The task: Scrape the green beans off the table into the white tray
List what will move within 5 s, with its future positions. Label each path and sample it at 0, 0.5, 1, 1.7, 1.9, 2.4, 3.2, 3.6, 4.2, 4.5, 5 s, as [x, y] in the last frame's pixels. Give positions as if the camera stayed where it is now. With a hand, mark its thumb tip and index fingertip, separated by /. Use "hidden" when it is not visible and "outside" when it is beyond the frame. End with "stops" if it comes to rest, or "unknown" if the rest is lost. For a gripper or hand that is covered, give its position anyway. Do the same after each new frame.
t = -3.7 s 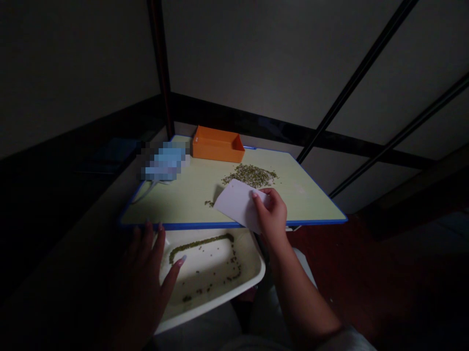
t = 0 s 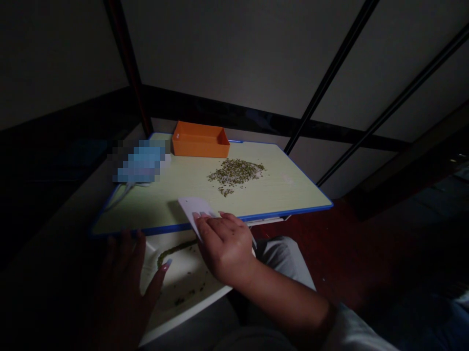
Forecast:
white plastic scraper: [196, 212] [190, 201] [202, 201] [228, 197] [235, 202] [233, 184] [226, 186] [226, 188] [225, 189] [224, 190] [224, 194]
right hand: [200, 233]/[193, 218] [190, 223]/[187, 210] [204, 221]/[200, 207] [239, 203]/[234, 199] [249, 194]/[247, 196] [248, 172]/[247, 167] [233, 171]/[230, 168] [233, 173]/[229, 169] [232, 173]/[228, 170] [231, 175]/[227, 170] [228, 178]/[225, 173]

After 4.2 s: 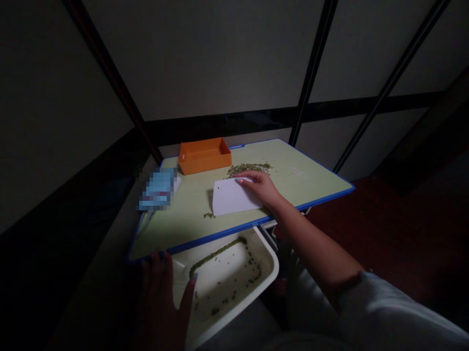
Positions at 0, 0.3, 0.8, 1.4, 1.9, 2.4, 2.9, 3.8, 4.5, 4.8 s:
white plastic scraper: [234, 196] [234, 198] [234, 201] [233, 206] [234, 207] [232, 204] [233, 198] [233, 199] [234, 199] [236, 197]

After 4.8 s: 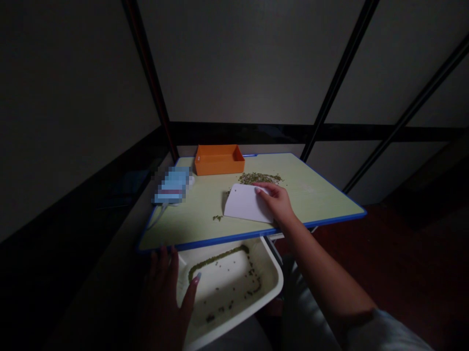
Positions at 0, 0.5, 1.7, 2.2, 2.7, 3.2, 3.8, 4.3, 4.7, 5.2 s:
white plastic scraper: [247, 203] [245, 205] [245, 202] [245, 201] [245, 203] [242, 203] [240, 204] [242, 205] [243, 206] [242, 211]
small clump of green beans: [217, 217] [217, 217] [217, 217] [217, 217] [217, 217] [217, 217] [217, 217] [219, 220] [220, 223] [221, 231]
right hand: [256, 189]/[253, 185] [254, 190]/[250, 186] [254, 189]/[251, 185] [254, 188]/[250, 184] [253, 190]/[249, 185] [250, 191]/[247, 186] [249, 192]/[245, 186] [250, 193]/[247, 188] [250, 193]/[247, 189] [249, 197]/[246, 192]

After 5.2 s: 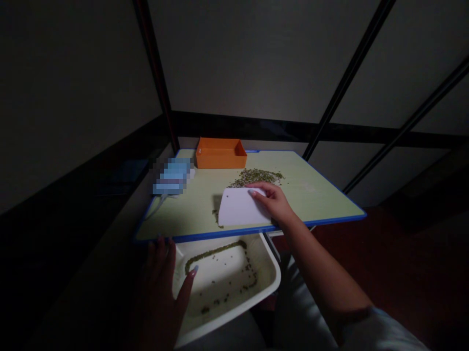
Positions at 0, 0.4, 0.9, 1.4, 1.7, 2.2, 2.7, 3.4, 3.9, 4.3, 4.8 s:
right hand: [250, 192]/[247, 188] [250, 194]/[246, 190] [256, 186]/[252, 182] [252, 188]/[246, 183] [253, 188]/[248, 184] [254, 188]/[248, 185] [253, 189]/[247, 184] [248, 194]/[241, 187] [246, 194]/[238, 188] stops

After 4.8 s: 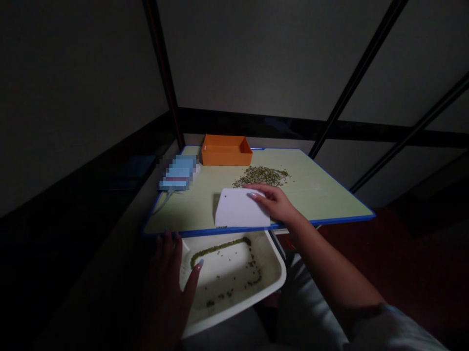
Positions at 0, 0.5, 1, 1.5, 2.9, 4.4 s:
white plastic scraper: [240, 208] [244, 207] [251, 192] [246, 213] [249, 214] [244, 215]
right hand: [249, 195]/[242, 187] [252, 193]/[246, 186] [264, 181]/[260, 175] [265, 207]/[258, 195] [270, 210]/[263, 197] [264, 211]/[255, 199]

